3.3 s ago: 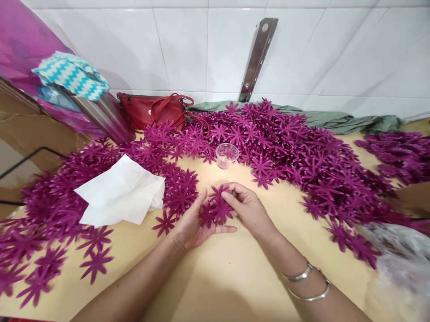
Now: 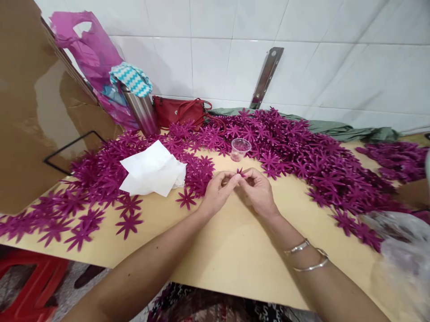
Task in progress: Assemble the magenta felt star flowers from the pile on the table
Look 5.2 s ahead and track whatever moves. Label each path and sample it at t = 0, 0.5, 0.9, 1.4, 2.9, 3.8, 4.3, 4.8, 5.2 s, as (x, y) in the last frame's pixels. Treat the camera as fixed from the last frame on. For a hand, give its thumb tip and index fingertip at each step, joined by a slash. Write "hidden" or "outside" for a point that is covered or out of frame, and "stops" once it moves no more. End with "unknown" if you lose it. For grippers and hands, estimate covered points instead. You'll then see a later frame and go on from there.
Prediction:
small bunch of magenta felt flowers: (241, 174) (241, 174) (238, 174) (238, 175) (254, 195) (235, 181) (241, 188) (246, 201) (249, 196)
magenta felt star flower: hidden hidden hidden hidden hidden (234, 157) (232, 160) (232, 166) (239, 172)
left hand: (239, 177)/(238, 178) (234, 170)/(235, 176) (236, 172)/(236, 177) (237, 173)/(237, 177) (255, 189)/(249, 194) (234, 172)/(237, 184) (245, 181)/(238, 189) (255, 201)/(242, 203) (254, 194)/(247, 197)
right hand: (235, 176)/(241, 181) (244, 173)/(244, 176) (241, 174)/(238, 178) (240, 176)/(240, 180) (221, 174)/(215, 166) (241, 148)/(229, 155) (232, 160)/(231, 161) (230, 163)/(232, 171) (233, 160)/(241, 174)

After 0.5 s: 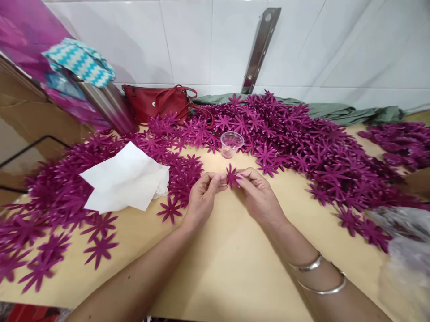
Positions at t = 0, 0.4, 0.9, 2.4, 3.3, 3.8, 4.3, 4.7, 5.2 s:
small bunch of magenta felt flowers: (231, 177) (228, 178) (228, 178) (246, 209) (224, 188) (232, 196) (238, 212) (242, 205) (218, 182)
magenta felt star flower: hidden hidden hidden hidden (223, 155) (220, 160) (221, 168) (229, 175) hidden
left hand: (222, 174)/(225, 179) (225, 176)/(226, 180) (226, 176)/(227, 179) (247, 203)/(241, 205) (222, 176)/(227, 190) (236, 188)/(229, 196) (249, 214)/(234, 213) (247, 203)/(239, 206) (221, 179)/(212, 188)
right hand: (235, 176)/(236, 179) (231, 177)/(229, 181) (231, 179)/(231, 183) (208, 179)/(200, 170) (230, 145)/(217, 153) (221, 160)/(220, 160) (217, 164)/(221, 173) (221, 161)/(232, 176) (227, 162)/(225, 183)

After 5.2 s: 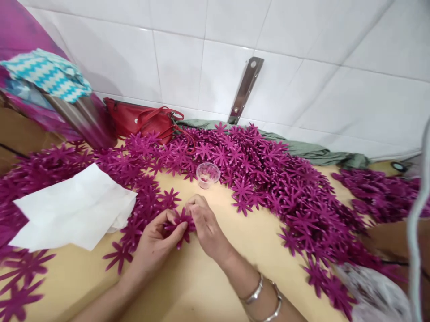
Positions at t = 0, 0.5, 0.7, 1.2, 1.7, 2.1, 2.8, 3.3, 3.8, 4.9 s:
small bunch of magenta felt flowers: (181, 224) (167, 215) (165, 224) hidden hidden hidden hidden hidden hidden hidden
magenta felt star flower: hidden hidden hidden hidden hidden hidden (194, 206) (188, 213) (208, 223) (197, 199)
right hand: (193, 205)/(189, 226) (168, 224)/(171, 205) (172, 220)/(171, 201) (197, 200)/(192, 199) (228, 192)/(233, 182) (238, 196)/(243, 178) (194, 227)/(204, 201) (215, 209)/(213, 203) (206, 186)/(203, 177) (199, 194)/(194, 189)

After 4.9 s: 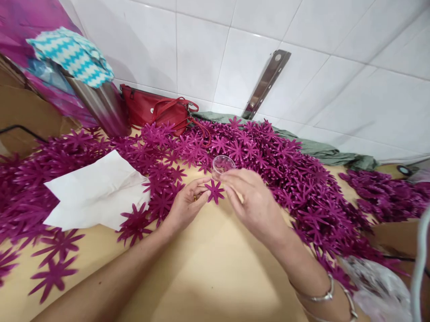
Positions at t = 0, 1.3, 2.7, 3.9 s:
magenta felt star flower: (214, 191) (223, 209) (217, 208) (211, 201)
left hand: (213, 192)/(212, 180) (224, 206)/(228, 191) (219, 200)/(224, 192) (221, 202)/(218, 197)
right hand: (222, 186)/(215, 181) (227, 219)/(221, 210) (220, 228)/(213, 219) (206, 166)/(211, 175)

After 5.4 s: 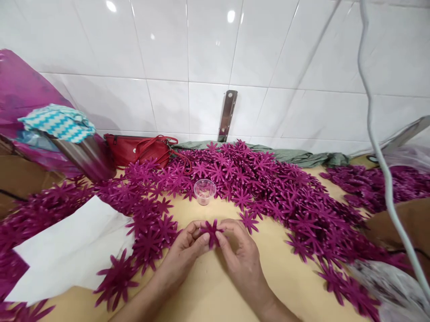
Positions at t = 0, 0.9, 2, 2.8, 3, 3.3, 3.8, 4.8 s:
magenta felt star flower: (212, 233) (215, 235) (212, 235) (212, 238) (212, 237) (213, 240) (214, 239) (198, 228)
left hand: (210, 232)/(212, 226) (212, 234)/(212, 233) (213, 236)/(211, 234) (211, 241)/(212, 241) (210, 242)/(210, 242) (211, 239)/(210, 238) (210, 237)/(207, 238) (188, 221)/(190, 225)
right hand: (220, 230)/(217, 230) (216, 234)/(212, 232) (215, 235)/(212, 234) (214, 239)/(213, 243) (213, 239)/(213, 243) (212, 239)/(212, 241) (215, 234)/(219, 238) (242, 212)/(234, 212)

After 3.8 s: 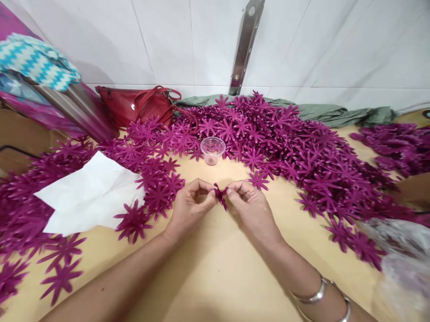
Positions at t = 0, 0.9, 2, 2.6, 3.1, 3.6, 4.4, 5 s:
magenta felt star flower: (221, 195) (205, 185) (210, 197) (185, 194) hidden hidden hidden hidden
magenta felt star flower: hidden (236, 180) (227, 192) (246, 184) hidden hidden hidden hidden
magenta felt star flower: hidden hidden hidden (165, 168) (215, 199) (214, 197) (189, 172) (217, 183)
left hand: (217, 192)/(214, 193) (194, 178)/(197, 182) (227, 199)/(223, 195) (178, 168)/(173, 163) (216, 198)/(213, 171) (217, 196)/(217, 187) (195, 172)/(190, 173) (212, 186)/(210, 181)
right hand: (223, 189)/(227, 194) (254, 168)/(245, 169) (220, 192)/(230, 201) (244, 172)/(245, 178) (227, 183)/(225, 182) (230, 180)/(226, 178) (245, 177)/(235, 179) (229, 190)/(222, 187)

